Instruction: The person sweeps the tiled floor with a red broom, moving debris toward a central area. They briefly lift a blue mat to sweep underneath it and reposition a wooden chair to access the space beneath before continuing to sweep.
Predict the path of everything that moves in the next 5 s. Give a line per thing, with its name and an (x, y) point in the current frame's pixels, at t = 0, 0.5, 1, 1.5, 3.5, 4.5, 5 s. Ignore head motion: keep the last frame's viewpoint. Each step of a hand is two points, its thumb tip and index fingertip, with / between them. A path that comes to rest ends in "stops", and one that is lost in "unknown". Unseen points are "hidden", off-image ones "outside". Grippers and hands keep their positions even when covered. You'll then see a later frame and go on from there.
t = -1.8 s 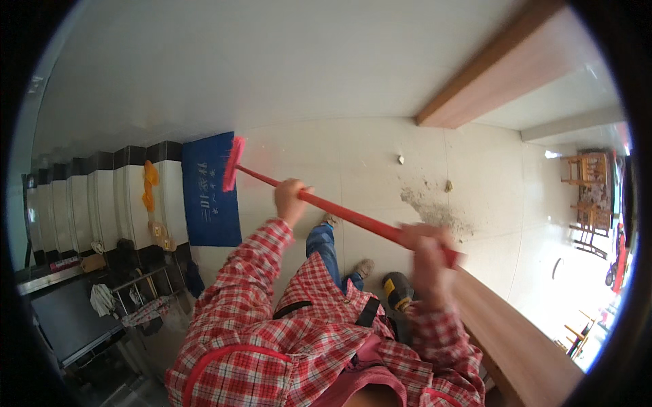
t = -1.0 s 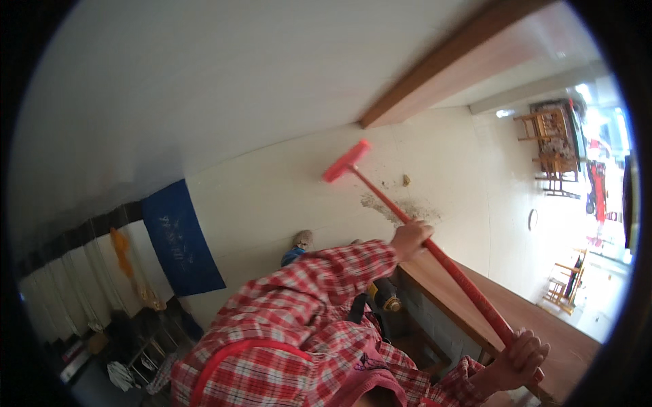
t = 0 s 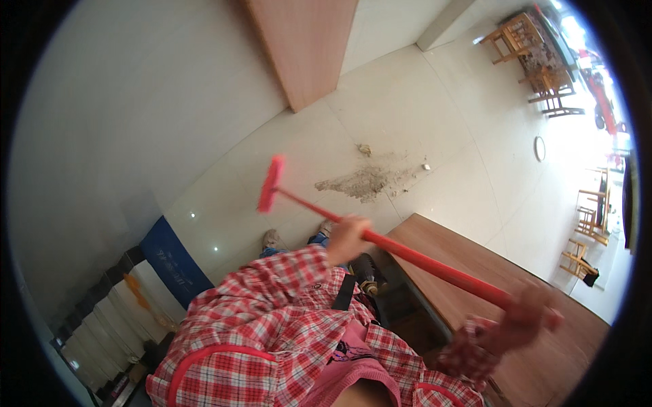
red broom: (377, 239) (464, 211) (386, 158) (474, 131) (531, 73) (552, 112) (564, 82)
left hand: (370, 240)/(363, 234) (454, 212)/(452, 208) (376, 169)/(366, 168) (460, 155)/(453, 146) (515, 96)/(513, 89) (537, 127)/(533, 122) (570, 104)/(564, 97)
right hand: (547, 311)/(535, 318) (575, 289)/(569, 293) (524, 187)/(523, 201) (620, 210)/(612, 220) unknown

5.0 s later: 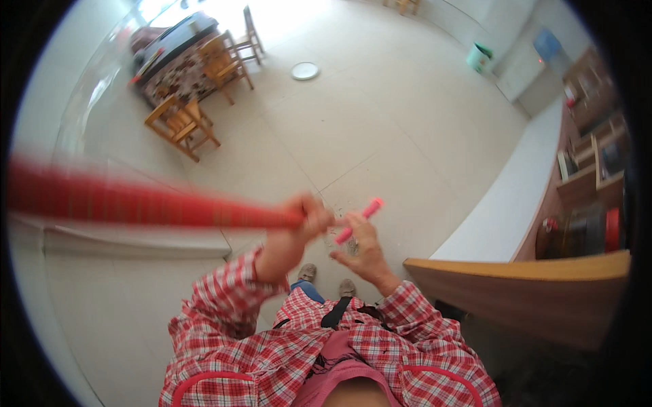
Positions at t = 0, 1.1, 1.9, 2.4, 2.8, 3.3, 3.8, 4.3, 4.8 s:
red broom: (275, 218) (388, 256) (332, 138) (316, 176) (302, 170) (283, 139) (259, 228) (270, 102) (236, 172)
left hand: (325, 209)/(313, 222) (383, 240)/(374, 233) (291, 71)/(281, 69) (283, 110)/(277, 108) (244, 99)/(244, 94) (227, 79)/(225, 70) (220, 162)/(225, 153) (233, 50)/(235, 43) (227, 105)/(230, 101)
right hand: (336, 248)/(347, 221) (358, 251)/(365, 259) (321, 153)/(323, 160) (318, 199)/(321, 204) (303, 189)/(306, 201) (289, 148)/(289, 155) (266, 242)/(265, 250) (281, 113)/(280, 119) (248, 195)/(244, 200)

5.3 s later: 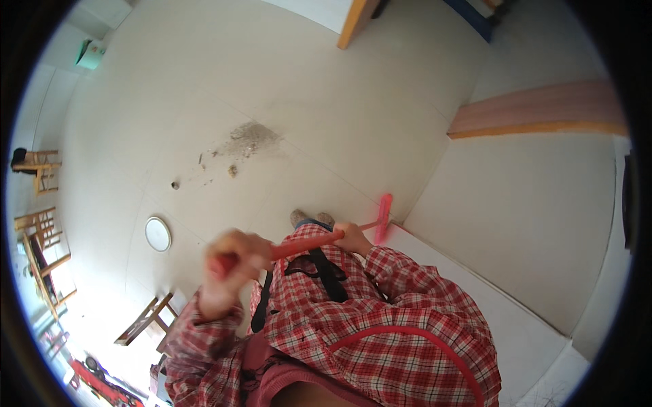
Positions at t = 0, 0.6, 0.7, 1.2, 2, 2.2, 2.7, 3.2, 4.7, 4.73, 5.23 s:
red broom: (324, 239) (180, 170) (207, 145) (149, 105) (122, 175) (90, 177) (197, 52) (136, 41) (183, 11) (195, 6) (123, 13)
left hand: (241, 266)/(228, 274) (88, 303)/(83, 295) (75, 244)/(79, 250) (35, 124)/(40, 143) (35, 207)/(36, 216) (22, 222)/(21, 228) (104, 80)/(99, 82) unknown
right hand: (325, 237)/(334, 235) (188, 182)/(200, 177) (211, 171)/(223, 164) (171, 135)/(172, 134) (163, 192)/(171, 188) (117, 195)/(124, 191) (235, 73)/(242, 70) (161, 79)/(170, 77) (212, 27)/(218, 23) (225, 23)/(230, 19) (128, 57)/(135, 55)

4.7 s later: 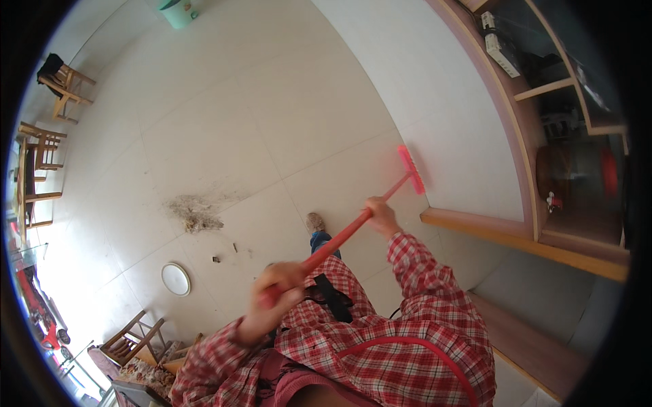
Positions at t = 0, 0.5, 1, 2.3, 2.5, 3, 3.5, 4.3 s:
red broom: (360, 220) (264, 185) (371, 127) outside outside outside outside outside
left hand: (301, 293)/(289, 287) outside (330, 135)/(319, 134) outside outside outside unknown
right hand: (360, 211)/(368, 211) (233, 210)/(244, 208) (362, 146)/(369, 146) (307, 31)/(314, 34) (235, 24)/(241, 25) (281, 14)/(287, 14) (147, 53)/(150, 52) (146, 25)/(150, 24)

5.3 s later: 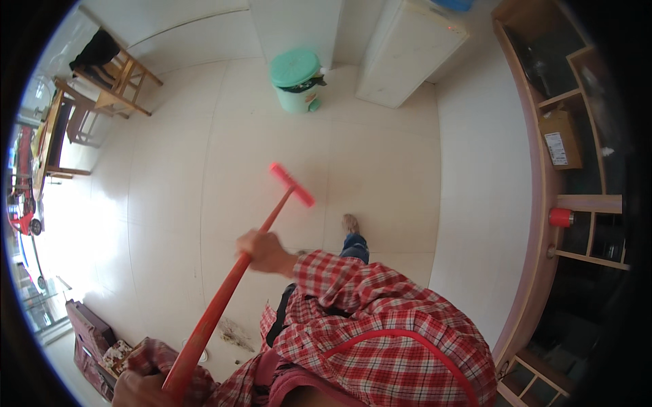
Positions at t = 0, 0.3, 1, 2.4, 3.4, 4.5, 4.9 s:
red broom: (241, 266) (350, 102) (419, 77) (192, 117) (177, 63) (102, 144) (83, 130)
left hand: outside (380, 280)/(342, 258) (480, 31)/(465, 26) (106, 120)/(99, 135) (120, 85)/(113, 91) (39, 142)/(36, 149) (33, 128)/(31, 135)
right hand: (239, 255)/(245, 252) (318, 116)/(330, 120) (376, 108)/(386, 114) (207, 152)/(208, 149) (201, 84)/(206, 79) (139, 173)/(139, 170) (106, 159)/(111, 153)

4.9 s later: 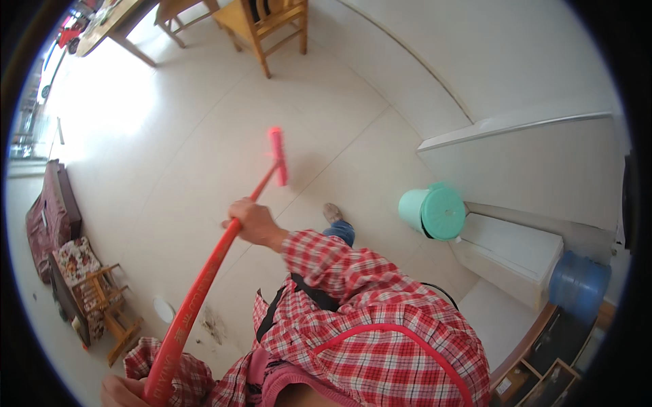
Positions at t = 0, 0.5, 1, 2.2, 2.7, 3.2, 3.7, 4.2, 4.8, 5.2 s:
red broom: (231, 232) (344, 113) (295, 42) (151, 77) (154, 37) (105, 38) (98, 36) (107, 32) (102, 10) outside
wooden chair with black garment draped on it: (263, 25) (263, 25) (263, 25) (263, 25) (263, 25) (263, 25) (256, 5) (277, 18) (343, 43) outside
left hand: outside (277, 123)/(263, 112) (246, 55)/(234, 55) (84, 87)/(76, 100) (88, 52)/(86, 63) (54, 79)/(56, 88) (60, 64)/(61, 74) (57, 61)/(58, 69) unknown
right hand: (228, 222)/(240, 218) (336, 134)/(347, 136) (297, 72)/(301, 70) (171, 109)/(175, 104) (175, 59)/(179, 56) (167, 51)/(172, 45) outside outside (407, 49)/(415, 49) (184, 16)/(189, 4)

